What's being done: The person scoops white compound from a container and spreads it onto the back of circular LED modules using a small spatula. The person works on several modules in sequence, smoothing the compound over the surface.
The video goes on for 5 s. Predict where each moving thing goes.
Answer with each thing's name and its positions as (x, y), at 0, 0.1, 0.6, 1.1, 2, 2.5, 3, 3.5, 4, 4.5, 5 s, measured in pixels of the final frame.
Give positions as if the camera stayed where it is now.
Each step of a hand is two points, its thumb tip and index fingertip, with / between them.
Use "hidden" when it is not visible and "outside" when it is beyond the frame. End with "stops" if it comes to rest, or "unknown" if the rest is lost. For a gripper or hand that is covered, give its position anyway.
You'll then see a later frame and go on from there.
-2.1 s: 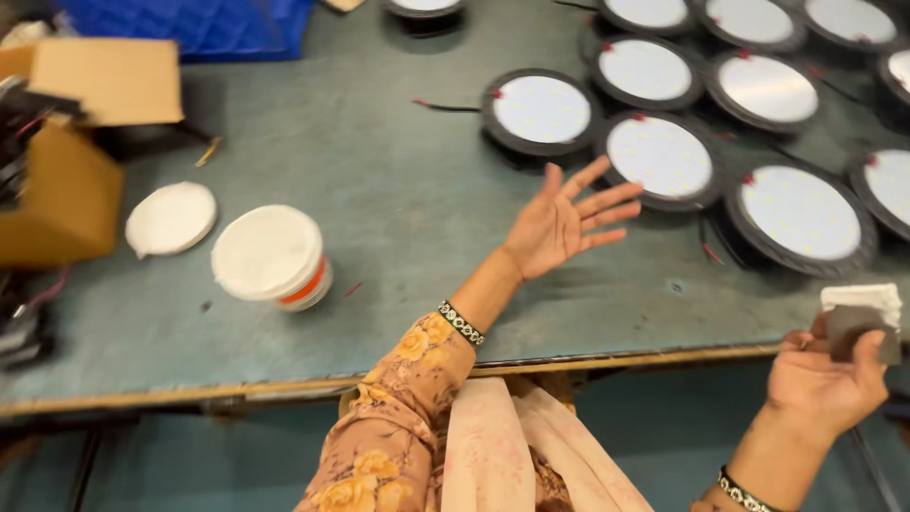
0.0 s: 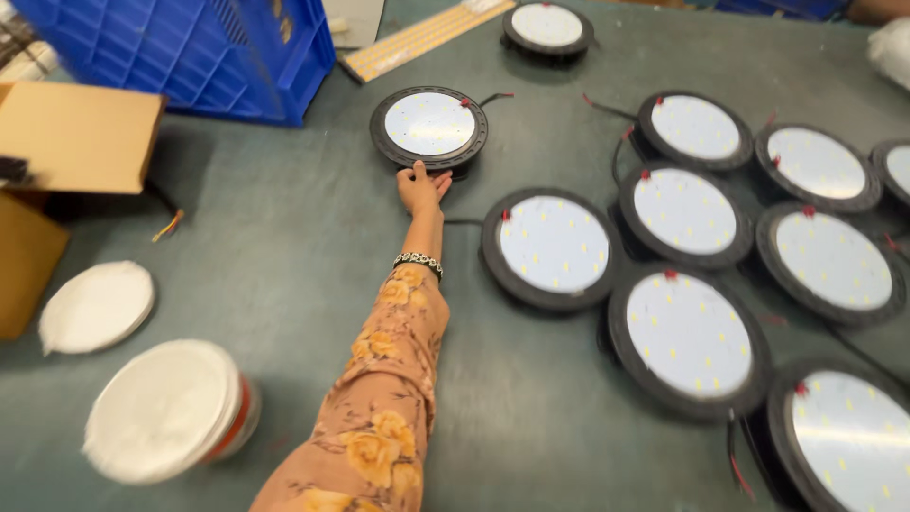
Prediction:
round black lamp housing: (428, 129) (417, 143) (399, 304) (401, 393) (424, 325) (427, 396) (426, 444) stops
round white LED board with metal back: (428, 122) (417, 137) (399, 297) (405, 383) (422, 321) (421, 399) (431, 431) stops
left hand: (418, 160)/(420, 170) (409, 178)/(412, 188) (424, 361)/(422, 365) (439, 399)/(428, 367) (386, 269)/(362, 246) (340, 362)/(363, 351) outside outside/(372, 510) outside/(352, 490) outside (494, 376)/(486, 322)
right hand: outside/(762, 505) outside/(773, 508) outside outside outside outside outside outside outside outside outside

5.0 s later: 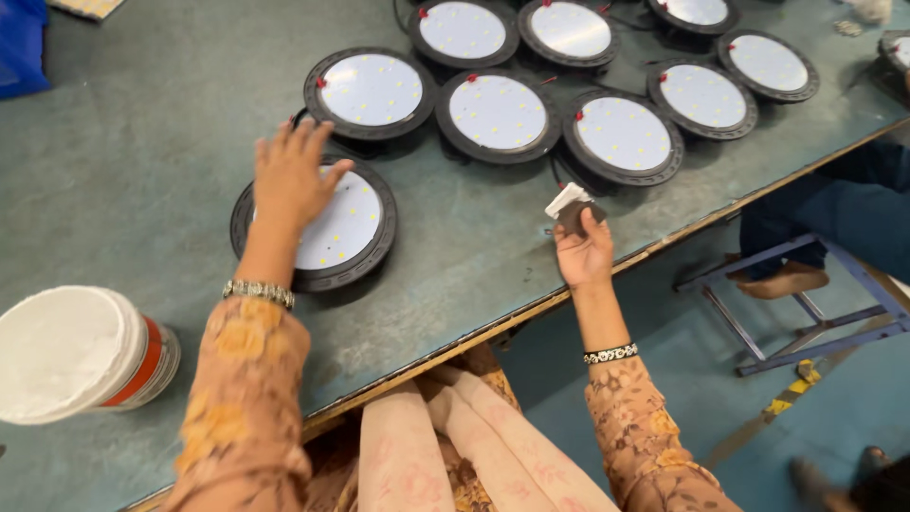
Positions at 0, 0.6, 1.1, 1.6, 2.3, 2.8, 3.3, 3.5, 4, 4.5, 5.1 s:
small flat metal spatula: (573, 208) (583, 200) (489, 243) (524, 235) (414, 271) (410, 273) (413, 276) (415, 274) (411, 273) (403, 277) (410, 266)
round black lamp housing: (316, 222) (371, 287) (363, 294) (379, 292) stops
round white LED board with metal back: (318, 216) (369, 284) (361, 290) (347, 268) (303, 208) stops
left hand: (349, 164)/(327, 128) (363, 238)/(324, 198) (379, 364)/(382, 308) (340, 304)/(359, 282) (295, 369)/(301, 361) (325, 410)/(324, 400) (341, 419)/(335, 411) (344, 423)/(334, 413) (302, 388)/(284, 381) (299, 389)/(282, 381) (319, 453)/(318, 434)
right hand: (586, 214)/(585, 202) (596, 205)/(594, 196) (503, 235)/(495, 231) (539, 230)/(530, 223) (422, 273)/(422, 261) (414, 279)/(416, 263) (417, 279)/(421, 265) (420, 279)/(424, 264) (414, 274)/(417, 260) (408, 283)/(411, 269) (427, 269)/(425, 254)

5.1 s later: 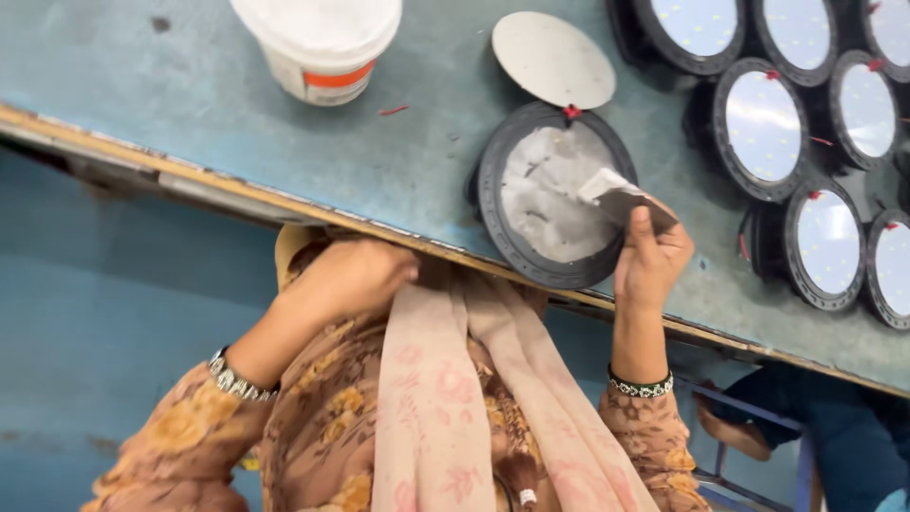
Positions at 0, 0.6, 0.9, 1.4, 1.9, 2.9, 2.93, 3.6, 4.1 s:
small flat metal spatula: (623, 198) (599, 193) (606, 182) (626, 218) (657, 189) (677, 204) (676, 203) (677, 203) (672, 209)
round black lamp housing: (557, 195) (573, 202) (570, 208) (578, 192) (588, 192) stops
left hand: (410, 276)/(413, 259) (569, 89)/(549, 89) (555, 122)/(538, 89) (561, 103)/(550, 107) (539, 84)/(520, 44) (409, 191)/(401, 161) (409, 188)/(400, 158) (381, 215)/(366, 183) (415, 214)/(403, 176)
right hand: (642, 215)/(644, 200) (618, 206)/(599, 193) (622, 204)/(604, 190) (628, 262)/(612, 226) (669, 231)/(672, 212) (686, 217)/(685, 201) stops

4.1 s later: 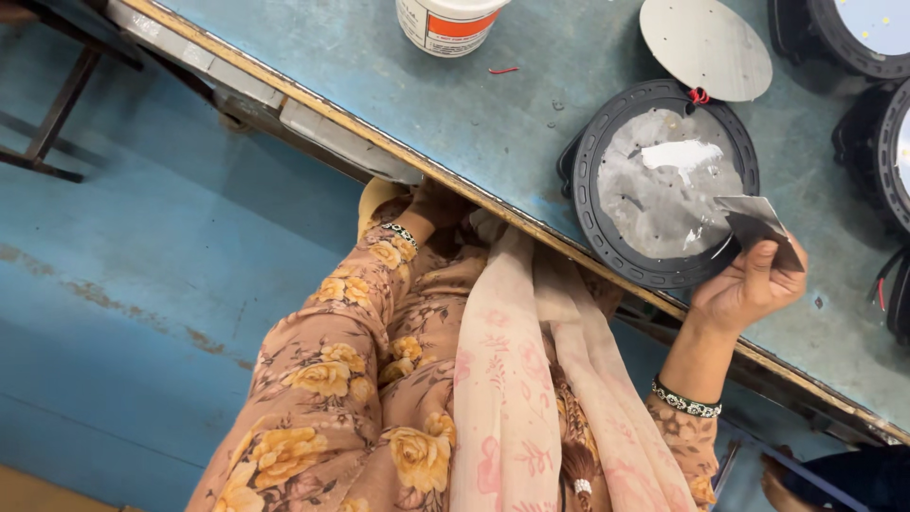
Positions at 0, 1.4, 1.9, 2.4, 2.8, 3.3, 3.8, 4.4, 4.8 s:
small flat metal spatula: (759, 229) (740, 205) (736, 218) (738, 240) (730, 242) (744, 241) (785, 143) outside outside
round white LED board with metal back: (705, 44) (705, 44) (705, 44) (705, 44) (705, 44) (705, 44) (684, 51) (689, 73) (691, 76)
left hand: (481, 204)/(478, 166) (437, 191)/(437, 159) (443, 206)/(440, 184) (456, 216)/(454, 186) (463, 213)/(463, 179) (534, 240)/(546, 239) outside/(625, 19) (662, 5)/(671, 8) (682, 11)/(685, 29)
right hand: (768, 243)/(773, 226) (737, 223)/(702, 221) (741, 250)/(730, 233) (745, 260)/(741, 236) (737, 260)/(743, 242) (754, 262)/(765, 251) (816, 153)/(809, 144) outside outside

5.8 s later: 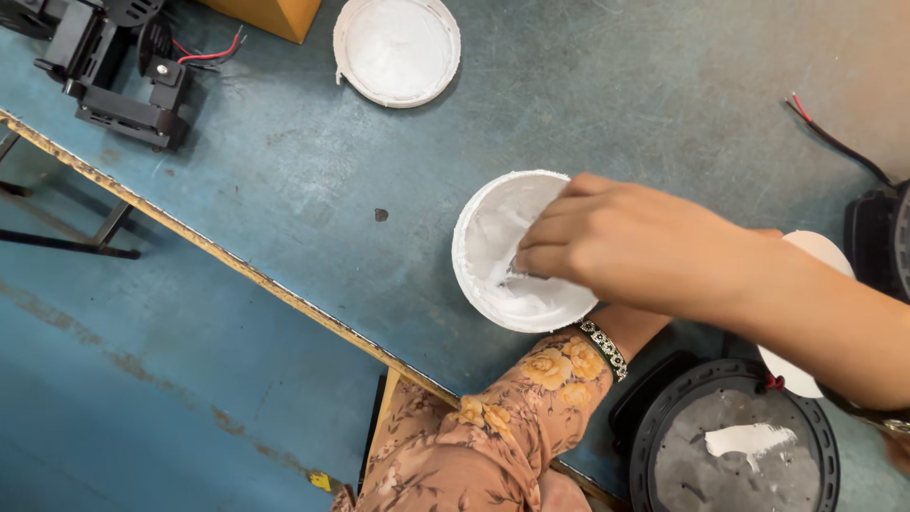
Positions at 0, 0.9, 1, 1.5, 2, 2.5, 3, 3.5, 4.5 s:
small flat metal spatula: (512, 267) (496, 278) (517, 275) (559, 256) (603, 261) (837, 320) outside outside outside
round white LED board with metal back: (808, 313) (803, 298) (801, 298) (808, 308) (820, 291) (798, 308) (781, 286) (861, 291) (894, 319)
left hand: (784, 273)/(783, 268) (796, 260)/(779, 262) (800, 259)/(790, 251) (732, 224)/(756, 248) (760, 250)/(773, 224) (784, 245)/(785, 233) (771, 243)/(778, 238) (834, 274)/(861, 218) (851, 314)/outside
right hand: (573, 279)/(520, 263) (537, 291)/(507, 284) (573, 280)/(518, 280) (587, 264)/(552, 254) (620, 269)/(592, 251) (893, 327)/(868, 309) outside outside outside

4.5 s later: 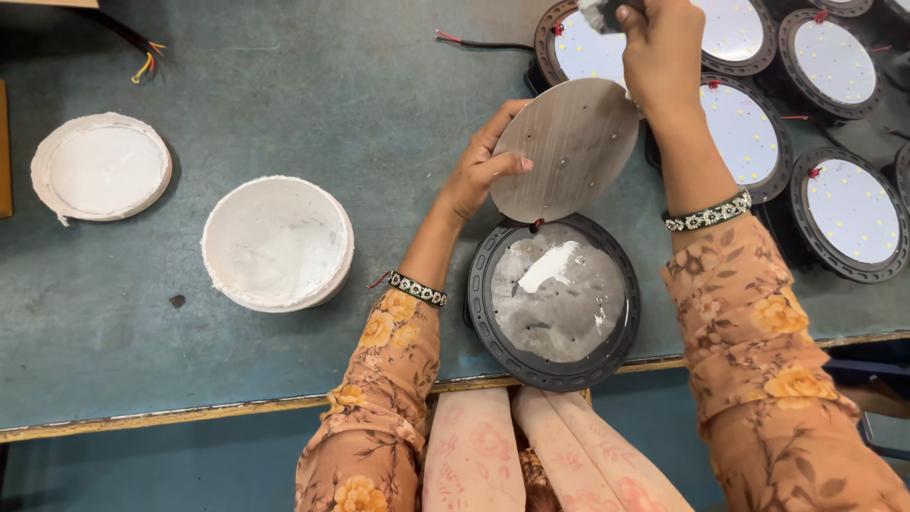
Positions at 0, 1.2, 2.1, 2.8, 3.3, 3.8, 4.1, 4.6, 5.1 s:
small flat metal spatula: (604, 13) (568, 305) (512, 311) (545, 340) (563, 334) (609, 308) (601, 267) (607, 303) (560, 266)
round white LED board with metal back: (564, 151) (524, 167) (527, 171) (536, 169) (533, 172) (531, 175) (530, 169) stops
left hand: (523, 167)/(539, 116) (486, 134)/(496, 135) (481, 143)/(496, 150) (485, 147)/(498, 155) unknown
right hand: (629, 10)/(632, 6) (601, 315)/(574, 304) (545, 321)/(516, 307) (585, 361)/(548, 343) (595, 359)/(569, 346) (656, 304)/(632, 315) (639, 272)/(607, 269) (639, 341)/(606, 314) (590, 268)/(563, 267)

